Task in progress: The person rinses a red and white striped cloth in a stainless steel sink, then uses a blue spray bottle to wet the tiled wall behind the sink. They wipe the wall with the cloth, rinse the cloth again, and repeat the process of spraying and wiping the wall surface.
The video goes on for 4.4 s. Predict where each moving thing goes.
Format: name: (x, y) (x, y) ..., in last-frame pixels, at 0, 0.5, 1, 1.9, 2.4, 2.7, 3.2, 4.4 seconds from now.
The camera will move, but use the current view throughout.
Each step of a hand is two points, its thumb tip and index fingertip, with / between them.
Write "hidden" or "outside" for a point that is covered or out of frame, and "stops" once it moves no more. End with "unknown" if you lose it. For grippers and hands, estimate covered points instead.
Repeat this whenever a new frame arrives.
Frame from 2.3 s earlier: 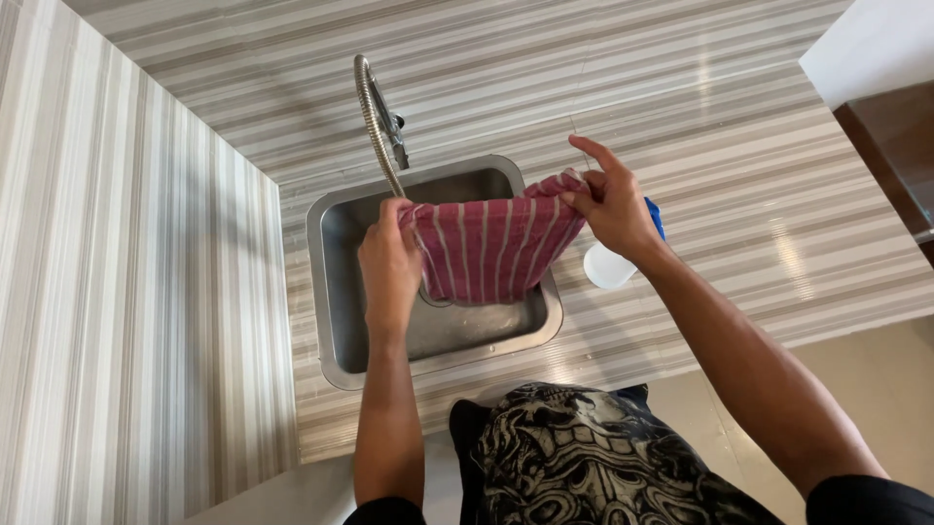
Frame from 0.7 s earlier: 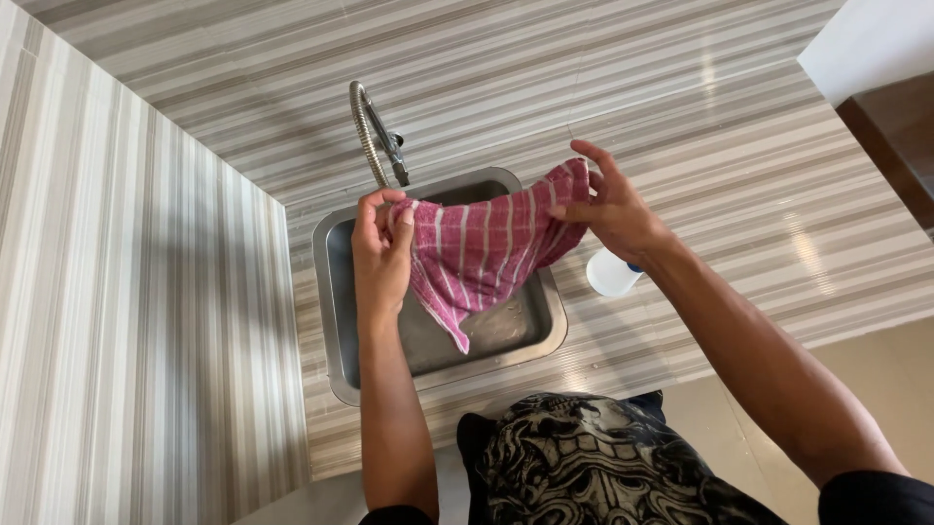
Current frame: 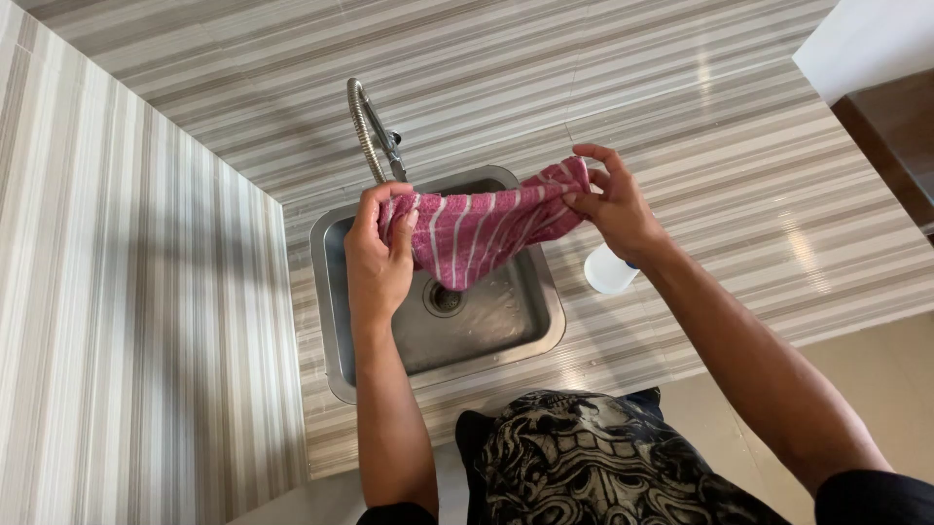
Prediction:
red and white striped cloth: (474, 230) (484, 244) (481, 230) (498, 234) (495, 228) (521, 262) (539, 266) (677, 258)
left hand: (414, 210)/(406, 190) (401, 195)/(402, 190) (401, 195)/(405, 178) (413, 218)/(405, 211) (384, 205)/(387, 204) (397, 191)/(421, 201) (525, 191)/(542, 204) (651, 238)/(656, 215)
right hand: (569, 197)/(573, 151) (552, 238)/(554, 159) (574, 196)/(577, 138) (588, 194)/(581, 183) (612, 188)/(600, 175) (610, 210)/(587, 217) (536, 227)/(533, 183) (720, 220)/(728, 193)

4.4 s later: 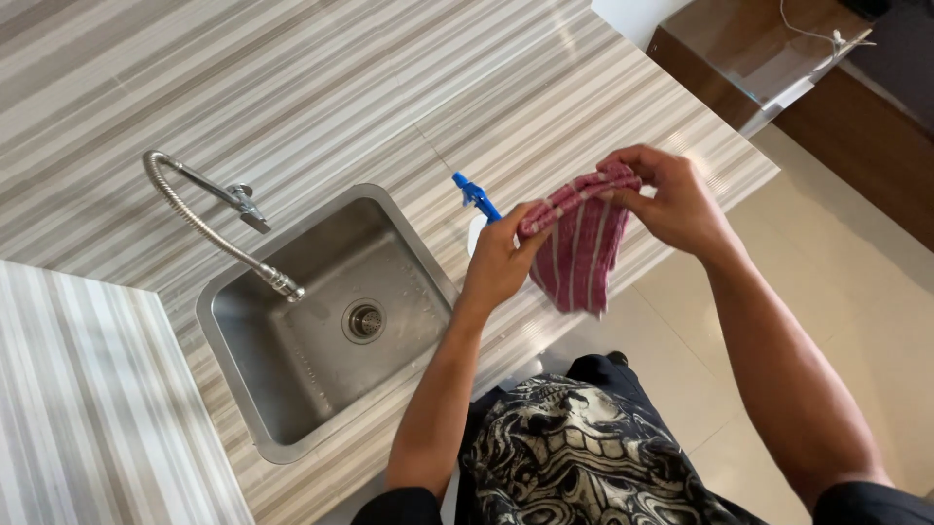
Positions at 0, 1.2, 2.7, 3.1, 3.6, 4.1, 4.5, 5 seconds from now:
red and white striped cloth: (579, 236) (590, 181) (644, 129) (640, 117) (645, 125) (641, 123) (617, 124) (581, 188)
spray bottle with blue trigger head: (483, 222) (483, 222) (483, 222) (500, 202) (510, 94) (517, 100) (506, 141) (513, 199)
left hand: (550, 224)/(547, 199) (571, 189)/(539, 186) (577, 191)/(491, 176) (534, 155)/(488, 136) (543, 13)/outside (554, 15)/outside (531, 57)/(509, 51) (522, 117)/(508, 120)
right hand: (605, 188)/(604, 158) (618, 171)/(634, 152) (661, 100)/(629, 113) (661, 88)/(635, 103) (666, 94)/(637, 112) (671, 97)/(636, 109) (597, 137)/(647, 79) (561, 209)/(576, 162)

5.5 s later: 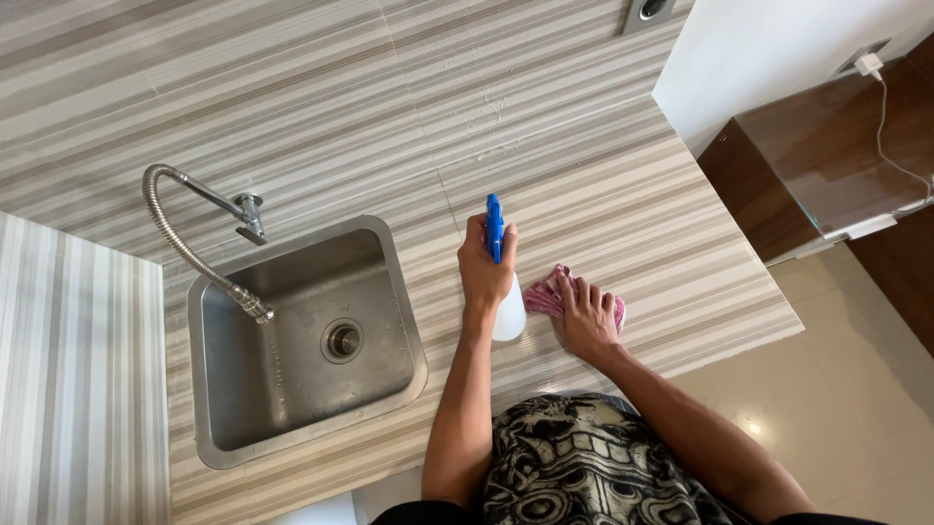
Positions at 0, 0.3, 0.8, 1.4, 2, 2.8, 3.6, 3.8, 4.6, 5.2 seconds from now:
red and white striped cloth: (566, 298) (575, 292) (573, 289) (578, 292) (540, 116) outside outside outside (463, 31) (435, 60)
spray bottle with blue trigger head: (502, 284) (492, 258) (517, 196) (494, 227) (501, 252) stops
left hand: (514, 225)/(500, 225) (495, 220)/(479, 207) (540, 151)/(518, 130) (517, 186)/(480, 163) (512, 274)/(455, 214) (406, 161)/(379, 135) outside outside outside outside
right hand: (553, 312)/(567, 270) (557, 303)/(578, 270) (565, 304)/(579, 268) (566, 306)/(581, 269) (531, 138)/(559, 89) outside outside (466, 21)/outside unknown

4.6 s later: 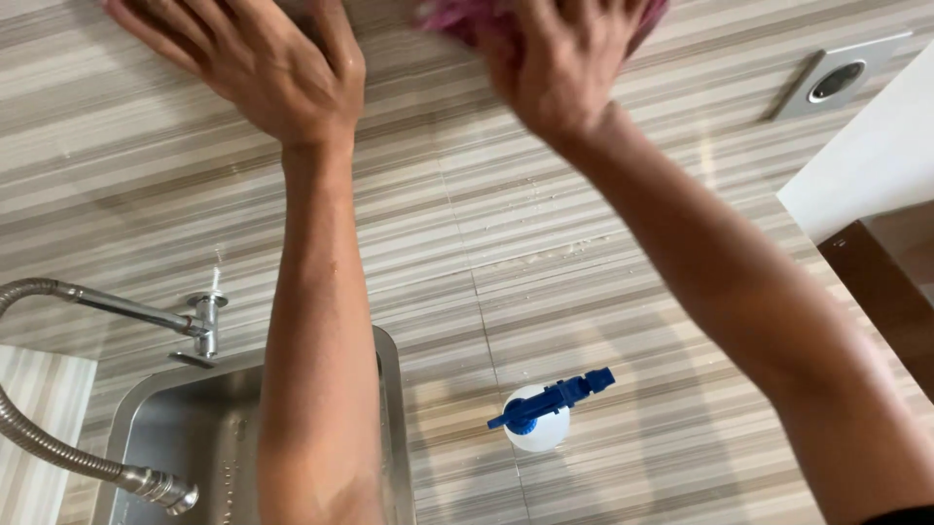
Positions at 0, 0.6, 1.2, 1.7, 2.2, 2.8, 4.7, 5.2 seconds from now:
red and white striped cloth: (505, 123) (462, 158) (606, 152) (526, 211) (512, 233) (573, 223) hidden (705, 176)
left hand: (312, 0)/outside (324, 22)/outside (339, 61)/(267, 29) (344, 107)/(277, 56) (380, 96)/(316, 36) (359, 109)/(297, 70) (388, 38)/outside (391, 19)/outside

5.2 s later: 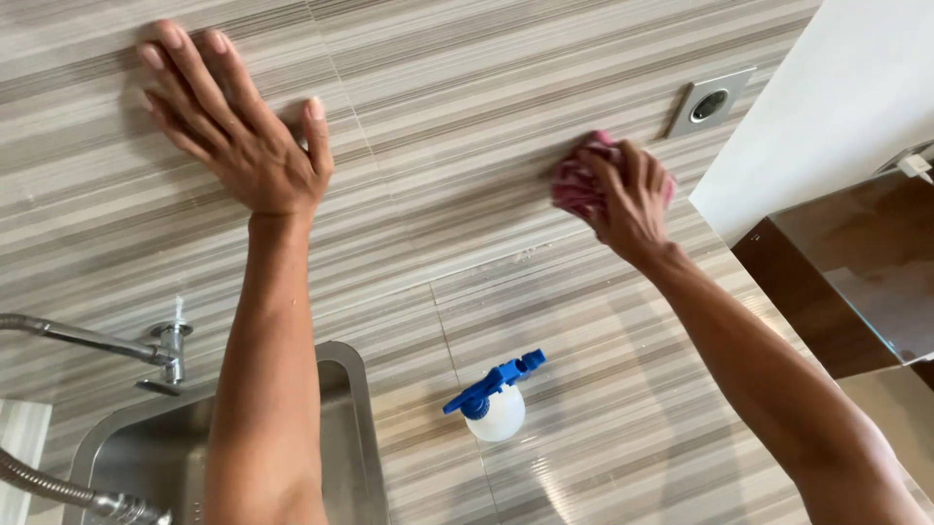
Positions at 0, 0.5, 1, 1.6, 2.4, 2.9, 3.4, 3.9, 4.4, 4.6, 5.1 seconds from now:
red and white striped cloth: (601, 178) (723, 369) (729, 446) (928, 361) outside outside outside outside outside outside (919, 111)
spray bottle with blue trigger head: (493, 401) (493, 401) (631, 484) outside hidden hidden hidden hidden outside outside hidden
left hand: (302, 93)/(202, 34) (464, 478)/(446, 358) (599, 426)/(553, 383) (832, 297)/(751, 247) outside outside outside/(887, 153) (893, 225)/(820, 199) (846, 305)/(803, 292) (862, 323)/(801, 291) (824, 456)/(705, 341)
right hand: (579, 205)/(583, 160) (741, 359)/(759, 315) (750, 428)/(736, 390) outside outside outside outside outside outside outside (914, 121)/outside

